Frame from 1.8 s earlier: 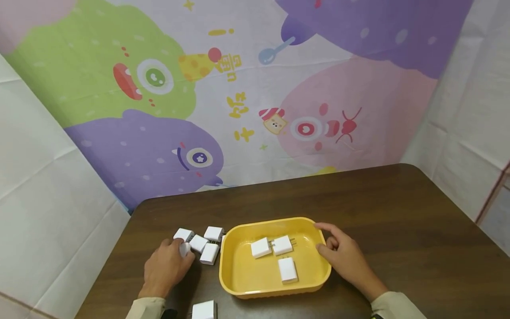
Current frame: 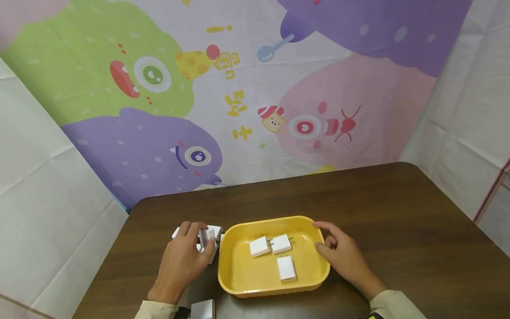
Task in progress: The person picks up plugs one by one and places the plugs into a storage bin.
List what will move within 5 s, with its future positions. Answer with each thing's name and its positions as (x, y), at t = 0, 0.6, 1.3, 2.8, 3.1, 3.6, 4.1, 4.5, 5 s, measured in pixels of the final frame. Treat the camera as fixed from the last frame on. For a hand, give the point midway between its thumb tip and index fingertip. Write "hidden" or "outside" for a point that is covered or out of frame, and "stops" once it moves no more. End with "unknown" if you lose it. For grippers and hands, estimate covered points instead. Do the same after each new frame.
white charger plug: (206, 237) (218, 240) (245, 252) (266, 272) stops
left hand: (209, 231) (221, 233) (249, 246) (265, 253) (259, 250) (241, 245) (213, 250) (204, 261) (208, 266)

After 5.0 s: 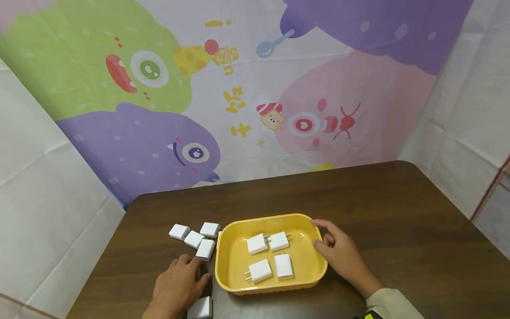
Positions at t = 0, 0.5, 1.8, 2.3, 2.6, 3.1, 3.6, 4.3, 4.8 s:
left hand: (205, 264) (199, 258) (201, 250) (200, 248) (201, 242) (206, 240) (205, 238) (207, 239) (209, 239)

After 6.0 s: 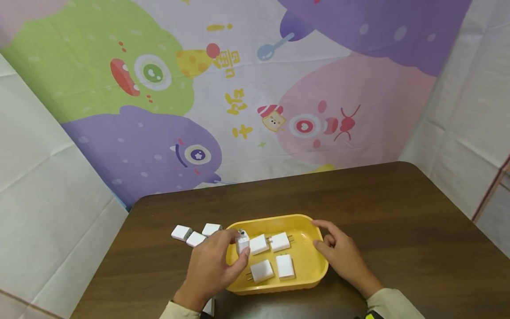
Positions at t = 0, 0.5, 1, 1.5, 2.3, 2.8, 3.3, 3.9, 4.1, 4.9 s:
white charger plug: (242, 244) (258, 246) (266, 251) (289, 254) (304, 257) stops
left hand: (241, 239) (256, 240) (266, 244) (286, 246) (295, 241) (293, 240) (275, 229) (248, 218) (236, 217) (217, 222)

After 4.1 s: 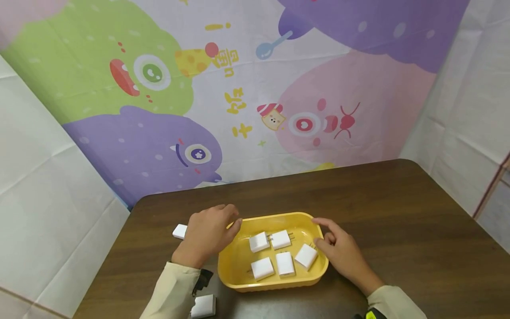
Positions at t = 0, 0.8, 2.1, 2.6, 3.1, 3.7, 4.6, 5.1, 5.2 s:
white charger plug: hidden hidden (203, 239) (202, 239) (201, 241) (199, 239) (201, 229) (207, 229) (209, 229)
left hand: (236, 216) (217, 221) (207, 236) (206, 235) (204, 235) (203, 232) (203, 222) (211, 221) (212, 221)

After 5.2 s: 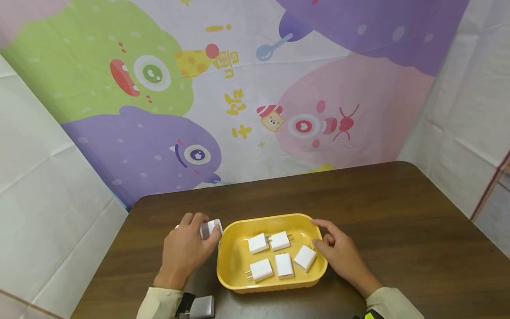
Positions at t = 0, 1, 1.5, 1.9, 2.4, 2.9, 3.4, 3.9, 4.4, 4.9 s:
white charger plug: (208, 229) (234, 238) (240, 251) (242, 255) (240, 258) stops
left hand: (211, 221) (235, 232) (239, 243) (242, 248) (242, 247) (237, 243) (221, 244) (212, 256) (213, 276) (216, 291)

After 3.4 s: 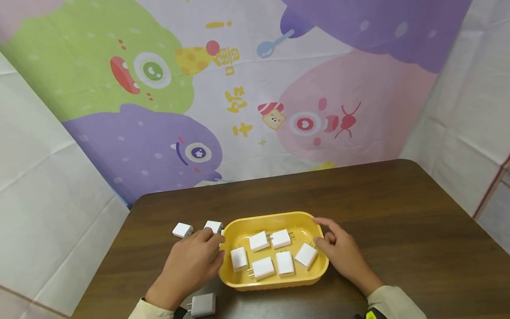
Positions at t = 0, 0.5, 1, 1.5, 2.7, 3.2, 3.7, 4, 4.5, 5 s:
white charger plug: (203, 305) (203, 305) (203, 305) (203, 305) (206, 302) (204, 292) (202, 278) (200, 267) (216, 255) (230, 245)
left hand: (222, 242) (213, 254) (214, 274) (217, 289) (212, 298) (207, 287) (204, 271) (202, 260) (215, 250) (228, 240)

